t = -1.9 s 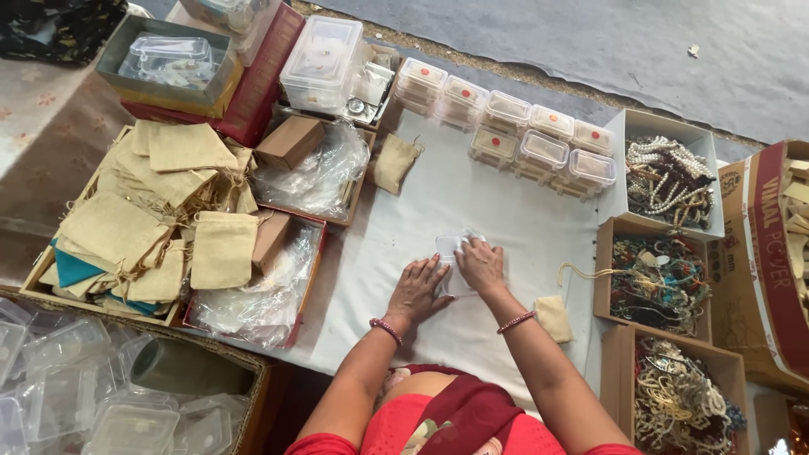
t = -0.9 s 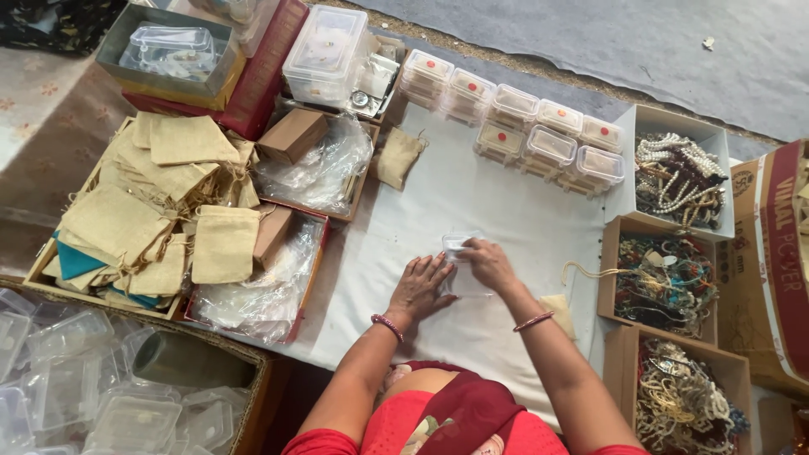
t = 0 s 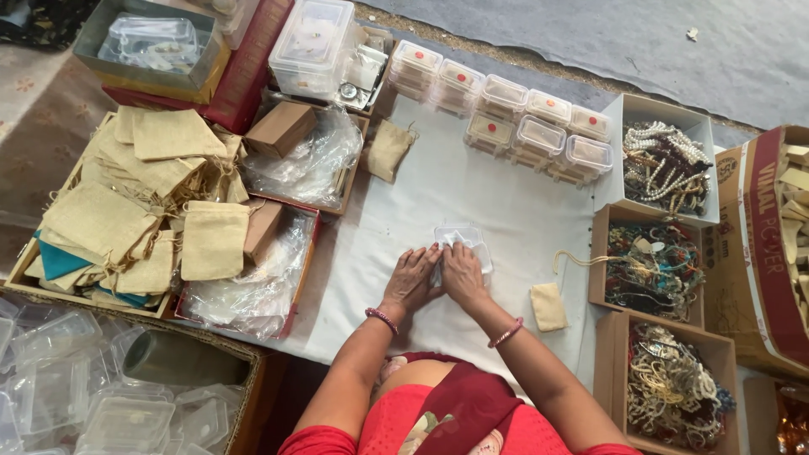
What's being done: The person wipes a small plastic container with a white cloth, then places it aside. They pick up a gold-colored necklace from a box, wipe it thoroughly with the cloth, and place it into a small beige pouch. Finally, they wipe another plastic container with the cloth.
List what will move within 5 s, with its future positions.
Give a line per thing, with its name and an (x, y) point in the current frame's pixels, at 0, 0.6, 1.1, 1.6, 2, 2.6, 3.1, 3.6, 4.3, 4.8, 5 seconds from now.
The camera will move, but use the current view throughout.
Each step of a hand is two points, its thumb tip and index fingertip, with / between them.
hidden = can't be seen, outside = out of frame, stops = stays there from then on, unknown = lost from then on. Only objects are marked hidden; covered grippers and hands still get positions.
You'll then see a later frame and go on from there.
small clear hinged plastic container: (461, 253) (457, 254) (459, 257) (457, 255) (450, 252) (451, 254) (460, 254) (479, 258) (455, 266) (465, 272) (447, 257)
white wiping cloth: (449, 244) (450, 253) (448, 276) (450, 272) (443, 275) (448, 277) (443, 275) (536, 250) (458, 249) (445, 257) (464, 234)
left hand: (448, 288)/(438, 248) (449, 293)/(438, 252) (451, 296)/(439, 252) (447, 298)/(441, 251) (447, 299)/(440, 252) (448, 299)/(440, 253) (446, 300)/(441, 252) (479, 286)/(468, 281) (410, 248)/(431, 252) (411, 252)/(436, 256) (411, 249)/(434, 261)
right hand: (445, 261)/(447, 247) (462, 272)/(450, 260) (451, 288)/(452, 272) (447, 286)/(437, 273) (447, 276)/(445, 273) (455, 279)/(455, 271) (437, 272)/(436, 269) (559, 244)/(539, 231) (430, 281)/(440, 248) (423, 300)/(431, 262) (438, 270)/(451, 236)

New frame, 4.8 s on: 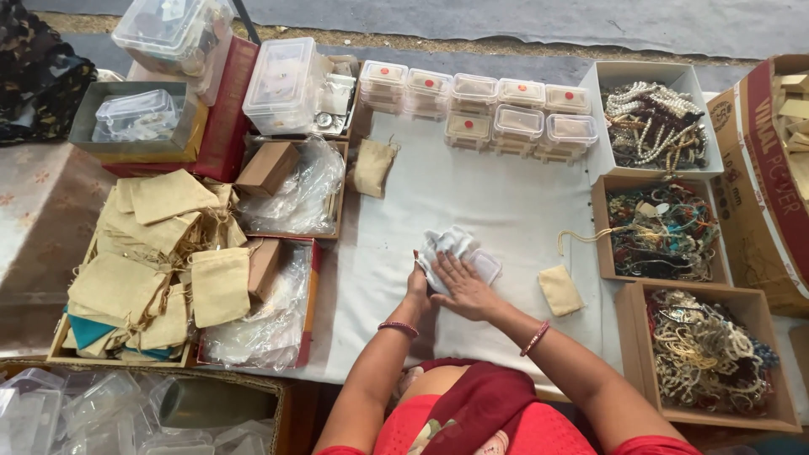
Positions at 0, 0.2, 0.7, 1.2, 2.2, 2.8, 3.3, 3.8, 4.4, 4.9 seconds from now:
small clear hinged plastic container: (473, 263) (453, 252) (450, 253) (469, 261) (451, 253) (456, 248) (462, 252) (464, 252) (467, 258) (460, 248)
white wiping cloth: (446, 252) (462, 225) (459, 227) (444, 249) (460, 213) (473, 215) (477, 263) (474, 265) (487, 270) (518, 226)
left hand: (415, 253)/(441, 253) (415, 251)/(441, 258) (413, 250)/(438, 260) (411, 252)/(438, 252) (429, 252)/(440, 252) (431, 246)/(442, 246) (434, 250)/(445, 251) (436, 253)/(447, 255) (433, 253)/(444, 256) (429, 244)/(434, 240)
right hand: (431, 298)/(434, 259) (443, 265)/(450, 230) (440, 271)/(446, 233) (430, 299)/(430, 258) (439, 247)/(449, 215) (452, 242)/(464, 211) (452, 300)/(461, 268) (443, 312)/(460, 276) (459, 317)/(473, 282) (522, 233)/(556, 205)

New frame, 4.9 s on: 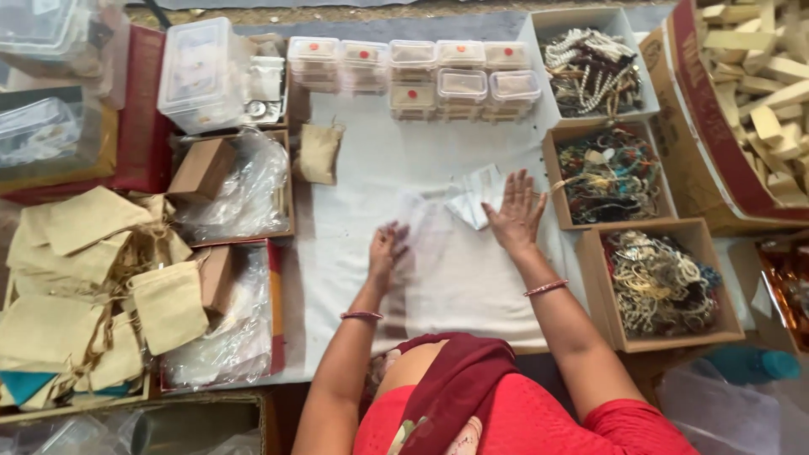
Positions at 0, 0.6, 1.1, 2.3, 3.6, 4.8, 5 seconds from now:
small folded beige pouch: (526, 242) (527, 235) (493, 234) (415, 246) (422, 244) (417, 232) (419, 231)
left hand: (391, 228)/(396, 223) (430, 265)/(420, 258) (422, 269)/(413, 251) (416, 268)/(412, 252) (418, 271)/(421, 249) (423, 265)/(420, 236) (422, 261)/(422, 235)
right hand: (483, 203)/(513, 171) (514, 254)/(534, 233) (507, 231)/(501, 222) (432, 257)/(430, 253) (464, 194)/(438, 205) (431, 269)/(426, 243) (432, 266)/(427, 241)

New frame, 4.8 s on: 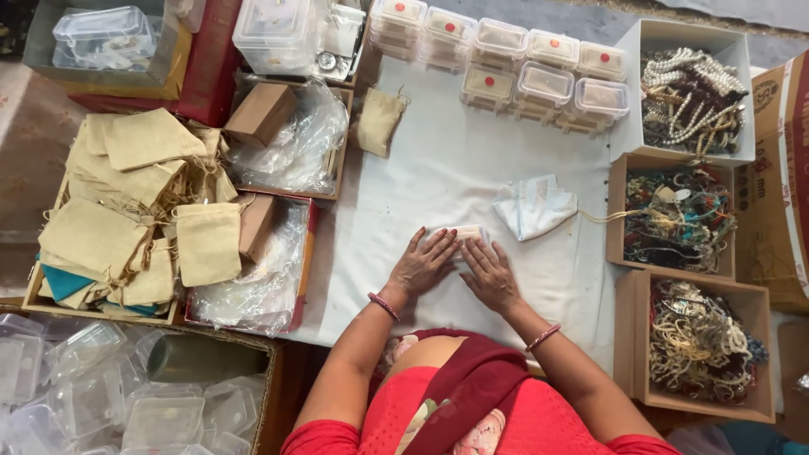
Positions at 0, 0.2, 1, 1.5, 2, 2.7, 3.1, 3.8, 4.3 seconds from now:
small clear hinged plastic container: (456, 238) (458, 238) (498, 86) (499, 80) stops
small folded beige pouch: (460, 236) (462, 235) (495, 91) (496, 87) hidden hidden hidden hidden hidden
cream-gold bead necklace: (605, 219) (605, 219) (605, 219) (605, 219) (622, 216) (668, 197) (775, 186) (415, 247) (430, 239)
green bead strand: hidden hidden hidden hidden hidden hidden (711, 223) (474, 247) (484, 236)
left hand: (454, 268)/(459, 239) (454, 264)/(461, 239) (457, 266)/(456, 239) (456, 267)/(453, 247) (457, 264)/(455, 248) (455, 264)/(453, 245) (454, 264)/(452, 245) (380, 236)/(382, 225) (450, 266)/(435, 249)
right hand: (461, 274)/(463, 247) (463, 271)/(465, 245) (500, 104)/(502, 102) (495, 110)/(508, 87) (555, 199)/(558, 190) (698, 184)/(695, 182) outside (513, 205)/(510, 189) (463, 249)/(468, 244)

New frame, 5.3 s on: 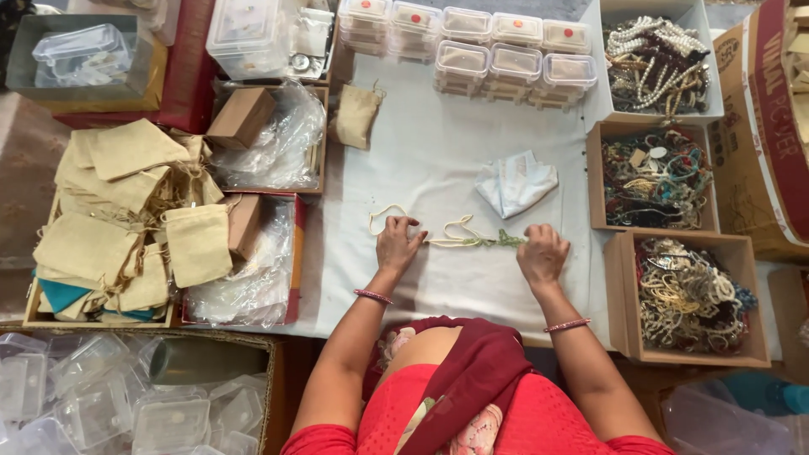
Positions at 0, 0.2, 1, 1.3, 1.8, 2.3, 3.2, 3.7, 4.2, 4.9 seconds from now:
cream-gold bead necklace: (432, 235) (433, 232) (433, 231) (438, 245) (454, 240) (452, 238) (446, 246) (504, 218) (443, 224) (443, 224)
green bead strand: (501, 239) (477, 242) (470, 244) (473, 255) (475, 236) (465, 238) (502, 248) hidden hidden hidden
left hand: (428, 233)/(416, 224) (453, 249)/(445, 235) (451, 251)/(447, 241) (462, 257)/(457, 253) (435, 237)/(426, 233) (456, 231)/(452, 231) (446, 233)/(447, 220) (487, 226)/(510, 219) (410, 222)/(408, 213) (409, 223)/(405, 212)
right hand: (525, 243)/(527, 234) (490, 242)/(489, 236) (486, 252)/(488, 251) (486, 248)/(490, 242) (491, 229)/(495, 225) (465, 234)/(467, 235) (520, 202)/(513, 206) (535, 183)/(553, 160) (499, 204)/(506, 194) (655, 178)/(658, 166)

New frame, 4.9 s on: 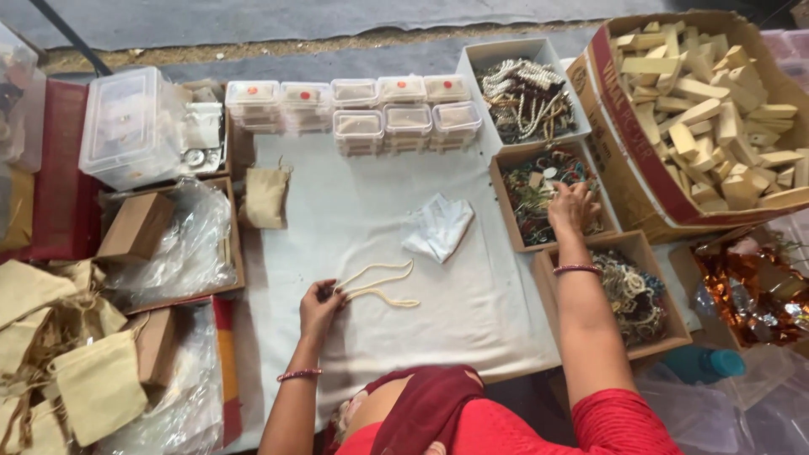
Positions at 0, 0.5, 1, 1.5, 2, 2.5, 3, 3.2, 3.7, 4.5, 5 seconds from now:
white wiping cloth: (437, 227) (437, 227) (437, 227) (437, 227) (437, 227) (437, 227) (437, 227) (426, 236) (364, 250) (407, 259) (412, 266)
cream-gold bead necklace: (375, 287) (378, 287) (378, 286) (384, 287) (380, 303) (395, 303) (581, 182) (551, 205) stops
pale bead necklace with pendant: (537, 181) (541, 178) (533, 192) (546, 186) (363, 262) (388, 270) (430, 288) (401, 287) (358, 288) stops
left hand: (341, 294)/(335, 282) (338, 294)/(336, 285) (339, 293)/(337, 285) (349, 287)/(342, 280) (360, 268)/(363, 258) (393, 268)/(395, 254) (440, 283)/(444, 269) (379, 273)/(379, 263) (332, 287)/(328, 279) (330, 282)/(328, 280) (335, 291)/(331, 280)
right hand: (554, 196)/(553, 185) (552, 180)/(553, 180) (528, 201)/(539, 190) (562, 154)/(558, 165) (369, 252)/(367, 245) (419, 299)/(415, 298) (503, 220)/(501, 202) (441, 247)/(446, 213) (382, 266)/(371, 261) (410, 264)/(402, 262) (423, 278)/(406, 268)

